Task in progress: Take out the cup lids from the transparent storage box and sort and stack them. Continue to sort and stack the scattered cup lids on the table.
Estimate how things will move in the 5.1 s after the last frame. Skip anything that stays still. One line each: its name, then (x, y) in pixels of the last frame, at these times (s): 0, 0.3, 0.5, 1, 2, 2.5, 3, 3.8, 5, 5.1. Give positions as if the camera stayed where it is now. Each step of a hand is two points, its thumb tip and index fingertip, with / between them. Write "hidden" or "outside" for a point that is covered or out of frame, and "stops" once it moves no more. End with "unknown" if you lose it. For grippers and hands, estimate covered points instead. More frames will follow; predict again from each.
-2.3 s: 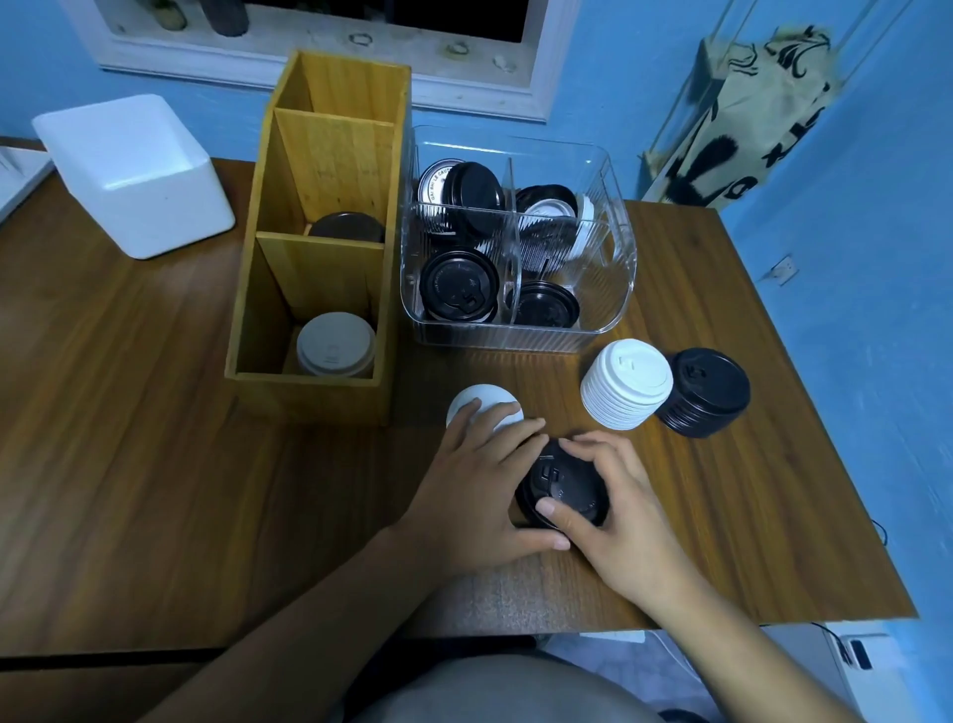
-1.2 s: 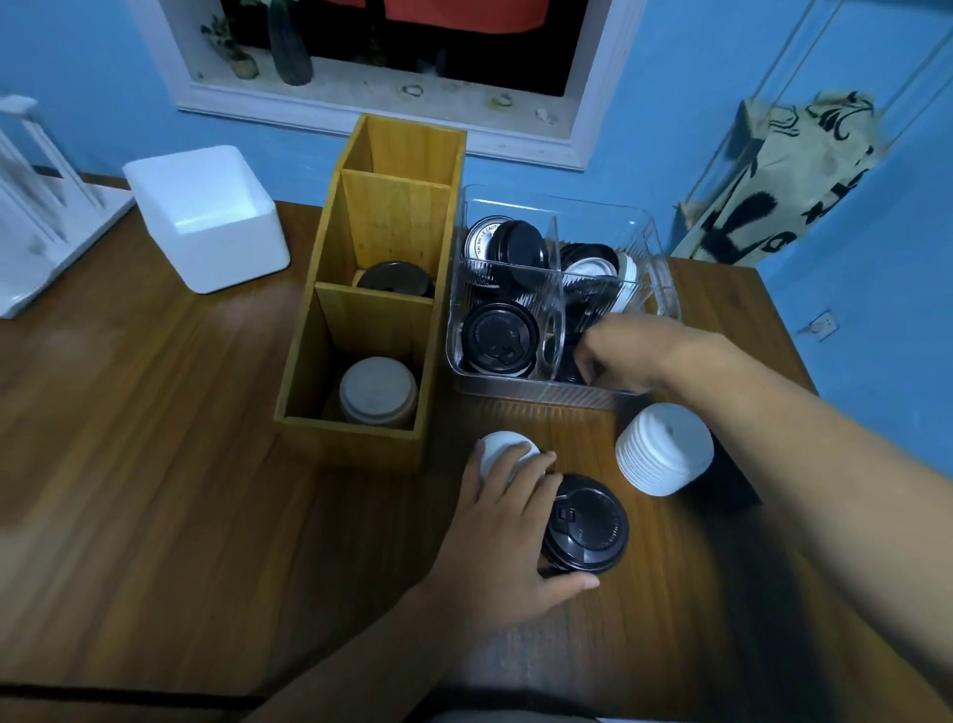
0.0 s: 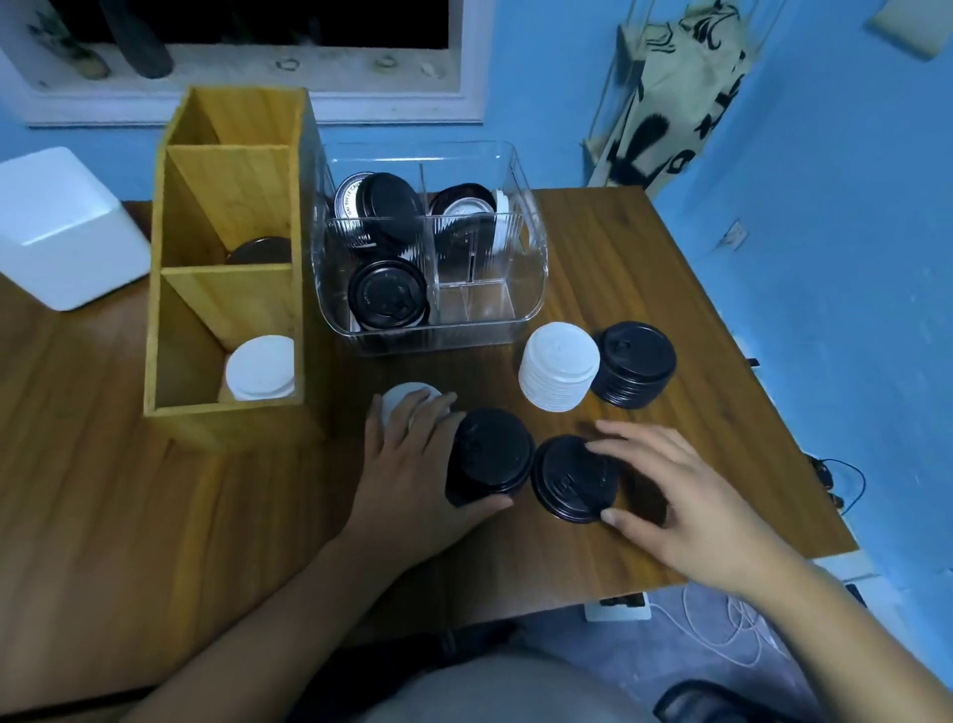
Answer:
stack of black cup lids: (488, 453) (486, 452) (487, 452) (483, 460) (498, 464) (503, 460) (497, 457) (506, 456) (649, 451) (650, 449)
short stack of white cup lids: (411, 405) (411, 405) (411, 405) (411, 405) (411, 405) (411, 405) (411, 405) (411, 405) (544, 448) (541, 447)
black cup lid: (575, 477) (588, 483) (601, 483) (499, 449) (495, 452) (528, 431) (509, 446) (490, 451) hidden hidden
left hand: (509, 497)/(460, 418) (512, 497)/(461, 417) (511, 497)/(462, 415) (510, 498)/(462, 421) (506, 502)/(460, 425) (503, 498)/(465, 427) (504, 496)/(465, 426) (497, 498)/(467, 424) (551, 461)/(511, 385) (502, 395)/(475, 345)
right hand: (603, 519)/(590, 454) (583, 516)/(568, 438) (593, 525)/(581, 444) (481, 493)/(486, 411) (485, 513)/(461, 428) (512, 473)/(510, 398) (490, 496)/(489, 410) (469, 470)/(468, 416) (706, 425)/(686, 393) (694, 415)/(671, 386)

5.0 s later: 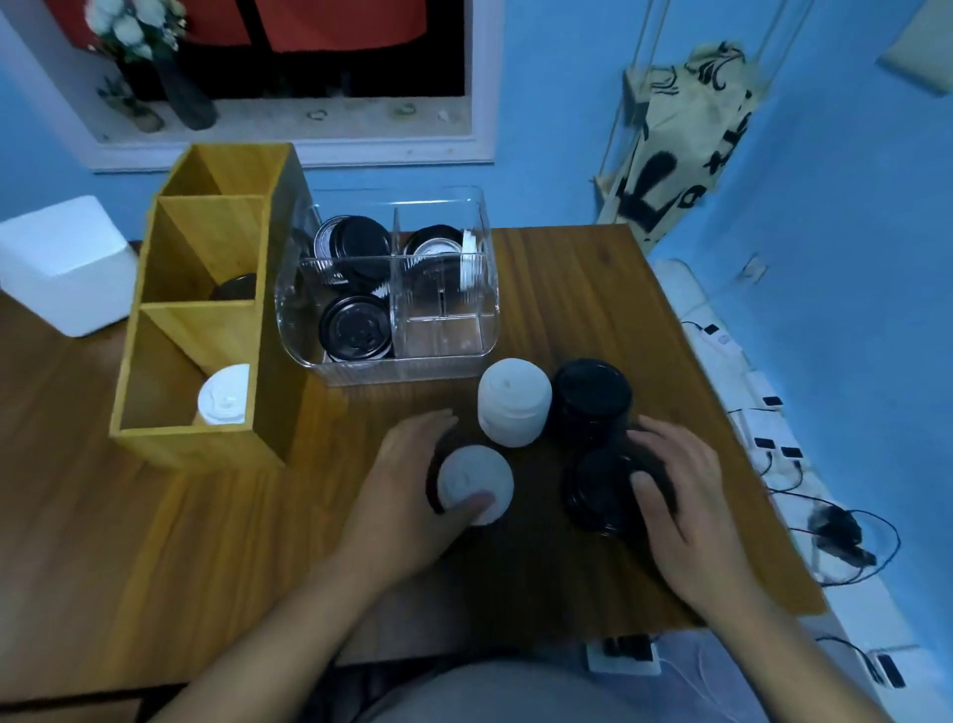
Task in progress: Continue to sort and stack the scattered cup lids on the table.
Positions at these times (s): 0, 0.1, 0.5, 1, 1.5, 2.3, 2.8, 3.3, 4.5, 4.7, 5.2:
black cup lid: (356, 326) (356, 326) (377, 315) (352, 301) (442, 489) (516, 561) (507, 569) (637, 512) (609, 489) (611, 488) (604, 492)
white cup lid: hidden hidden hidden (369, 311) (408, 491) (373, 448) (383, 443) stops
black cup lid: hidden hidden hidden hidden (393, 489) (347, 445) (385, 462) stops
black cup lid: hidden hidden hidden hidden (379, 489) (329, 433) (333, 447) (337, 461) stops
left hand: (486, 497)/(455, 418) (437, 428)/(416, 379) (391, 347)/(359, 304) (380, 331)/(328, 274) (417, 480)/(430, 456) (368, 421)/(357, 393) (345, 416)/(330, 372) (533, 549)/(529, 472) (627, 532)/(594, 451) (626, 534)/(595, 449) (618, 542)/(586, 447)
right hand: (639, 467)/(628, 433) (625, 457)/(610, 425) (527, 479)/(510, 456) (529, 500)/(515, 473) (432, 543)/(429, 432) (488, 593)/(512, 527) (513, 618)/(511, 523) (615, 550)/(628, 467) (591, 491)/(593, 439) (593, 498)/(596, 442) (591, 503)/(592, 438)

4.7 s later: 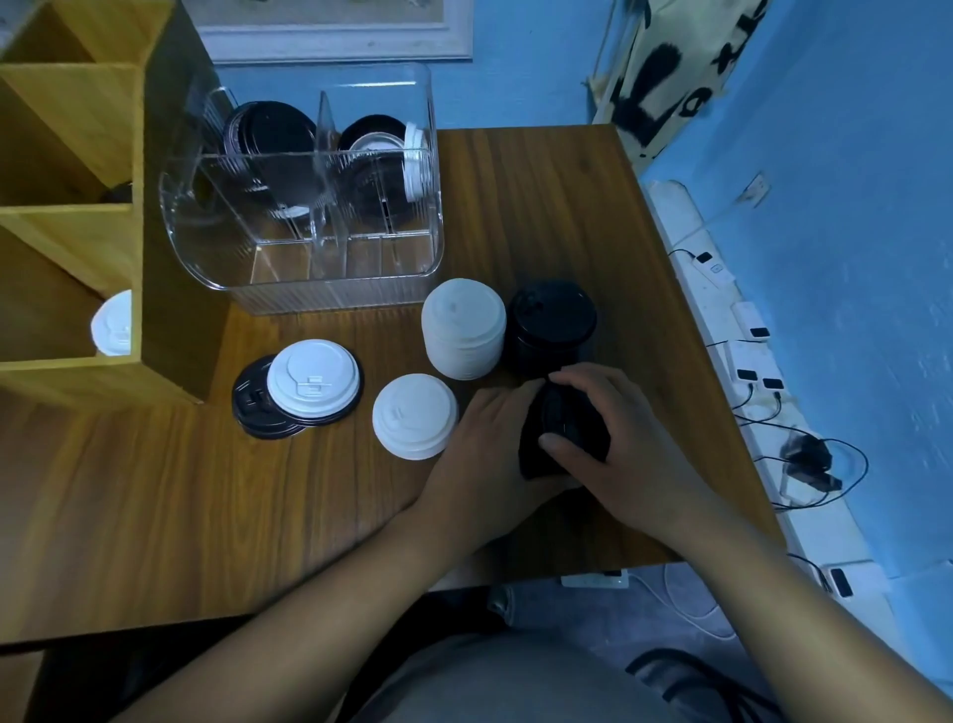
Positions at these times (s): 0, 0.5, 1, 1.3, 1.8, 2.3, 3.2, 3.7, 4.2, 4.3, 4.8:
stack of black cup lids: (557, 438) (552, 441) (543, 420) stops
black cup lid: (567, 425) (560, 429) (569, 419) (607, 400) (570, 418) (560, 416) (555, 418) (565, 415) (562, 414) stops
white cup lid: (313, 377) (313, 377) (318, 378) (316, 376) (481, 523) (478, 521) (468, 511) (471, 509) (471, 508) (470, 506) (458, 503)
left hand: (580, 473)/(552, 382) (570, 482)/(541, 380) (345, 426)/(304, 337) (338, 422)/(305, 334) (472, 572)/(498, 487) (468, 565)/(486, 498) (456, 558)/(476, 464) (463, 556)/(473, 468) (460, 551)/(473, 469) (455, 547)/(472, 466) (389, 483)/(399, 429)
right hand: (545, 436)/(552, 374) (542, 441)/(549, 370) (549, 455)/(555, 368) (582, 429)/(594, 346) (546, 446)/(557, 370) (542, 431)/(544, 366) (542, 444)/(556, 369) (552, 444)/(554, 366) (551, 445)/(546, 370) (547, 449)/(546, 372) (479, 524)/(478, 460)

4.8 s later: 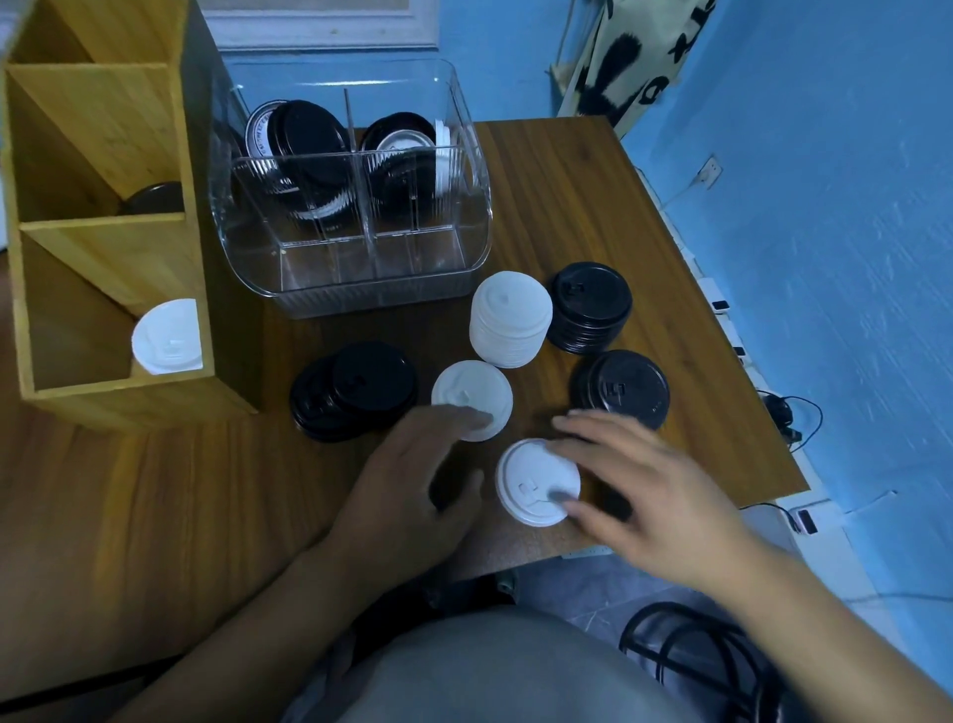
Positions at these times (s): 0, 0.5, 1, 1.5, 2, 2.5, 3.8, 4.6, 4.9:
short stack of white cup lids: (472, 397) (472, 397) (484, 425) (482, 422) (495, 419) (513, 413) stops
white cup lid: (538, 482) (541, 467) (488, 415) (483, 416) hidden hidden hidden hidden hidden
black cup lid: (374, 379) (374, 379) (374, 379) (370, 381) (464, 401) (674, 381) (658, 385) (686, 364) (668, 383)
left hand: (477, 470)/(481, 417) (477, 446)/(443, 359) (495, 454)/(459, 357) (407, 418)/(372, 323) (486, 466)/(459, 317) (577, 451)/(555, 353) (637, 439)/(590, 356) (635, 437)/(581, 345) (637, 436)/(581, 347)
right hand: (563, 498)/(553, 440) (536, 508)/(535, 424) (482, 449)/(475, 376) (474, 454)/(469, 382) (487, 463)/(477, 351) (649, 432)/(655, 349) (639, 432)/(606, 387) (663, 421)/(649, 346) (638, 429)/(613, 372)

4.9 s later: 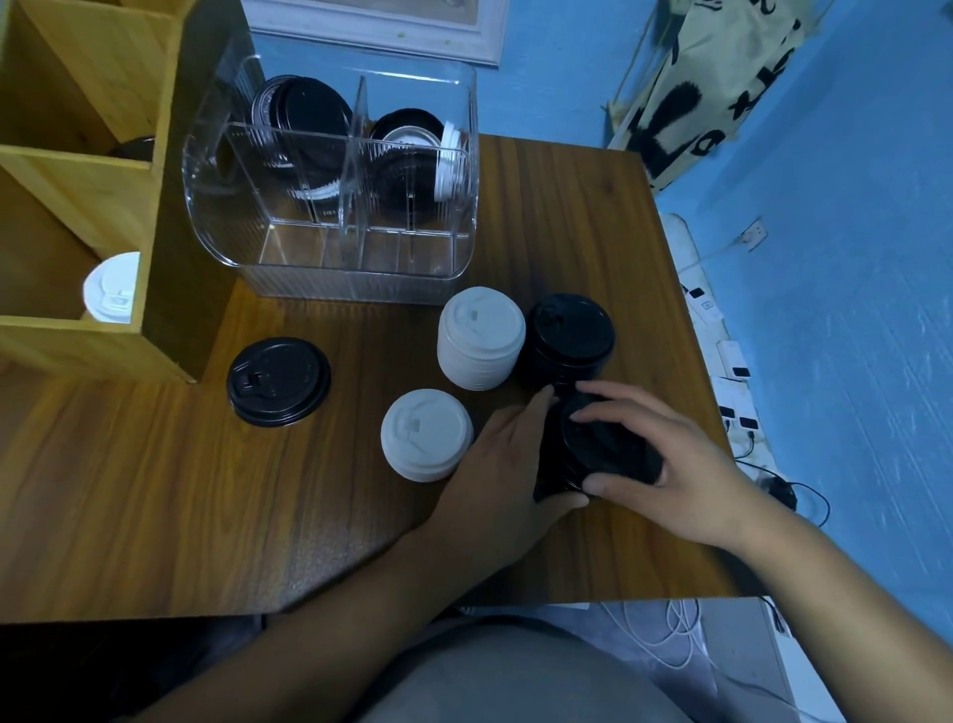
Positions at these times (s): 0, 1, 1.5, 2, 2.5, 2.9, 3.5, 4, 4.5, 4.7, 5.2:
stack of black cup lids: (578, 452) (584, 459) (608, 464) (548, 451) (548, 451) (548, 451) (605, 464) (586, 454) (586, 450) (592, 444) (599, 440)
black cup lid: (608, 441) (603, 450) (622, 450) (556, 456) (556, 456) hidden hidden hidden hidden hidden hidden
black cup lid: (278, 380) (278, 380) (278, 380) (295, 378) (383, 438) (547, 497) (631, 447) (605, 443) (600, 438) (603, 435) (613, 437)
left hand: (588, 492)/(547, 382) (587, 500)/(558, 399) (574, 510)/(558, 402) (325, 424)/(267, 331) (389, 512)/(363, 330) (540, 567)/(541, 386) (607, 513)/(581, 397) (601, 491)/(570, 401) (591, 496)/(553, 385) (588, 488)/(558, 398) (572, 503)/(552, 392)
right hand: (584, 484)/(572, 417) (593, 495)/(563, 409) (588, 496)/(594, 390) (513, 490)/(513, 409) (364, 510)/(370, 391) (513, 579)/(521, 425) (617, 500)/(623, 389) (587, 488)/(575, 383) (591, 484)/(561, 394) (584, 476)/(565, 391) (589, 466)/(588, 380)

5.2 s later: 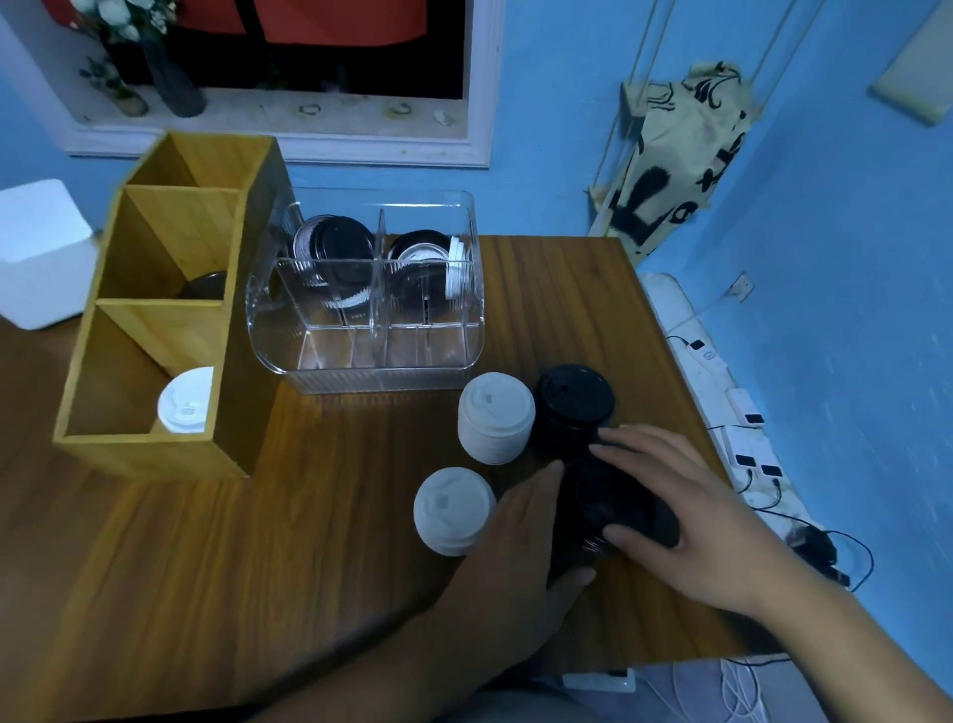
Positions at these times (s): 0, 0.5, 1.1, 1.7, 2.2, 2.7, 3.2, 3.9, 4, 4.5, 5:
black cup lid: (344, 253) (344, 253) (350, 242) (339, 234) (291, 371) (226, 555) (212, 538) stops
white cup lid: (423, 258) (423, 258) (414, 255) (416, 210) (384, 317) (358, 488) (341, 482) (494, 594) (493, 592) (496, 604) (480, 610)
black cup lid: (420, 239) (420, 239) (406, 240) (412, 175) (419, 333) (361, 447) (349, 456) (328, 473) stops
left hand: (594, 567)/(563, 463) (343, 285)/(342, 246) (338, 263)/(351, 232) (334, 254)/(333, 207) unknown
right hand: (605, 530)/(594, 450) (433, 300)/(412, 267) (435, 230)/(426, 229) (473, 203)/(460, 182) (445, 295)/(436, 299) (397, 444)/(398, 449) (321, 520)/(338, 447) (543, 560)/(504, 557) (532, 570)/(522, 554) (488, 662)/(487, 557) (471, 661)/(476, 554)

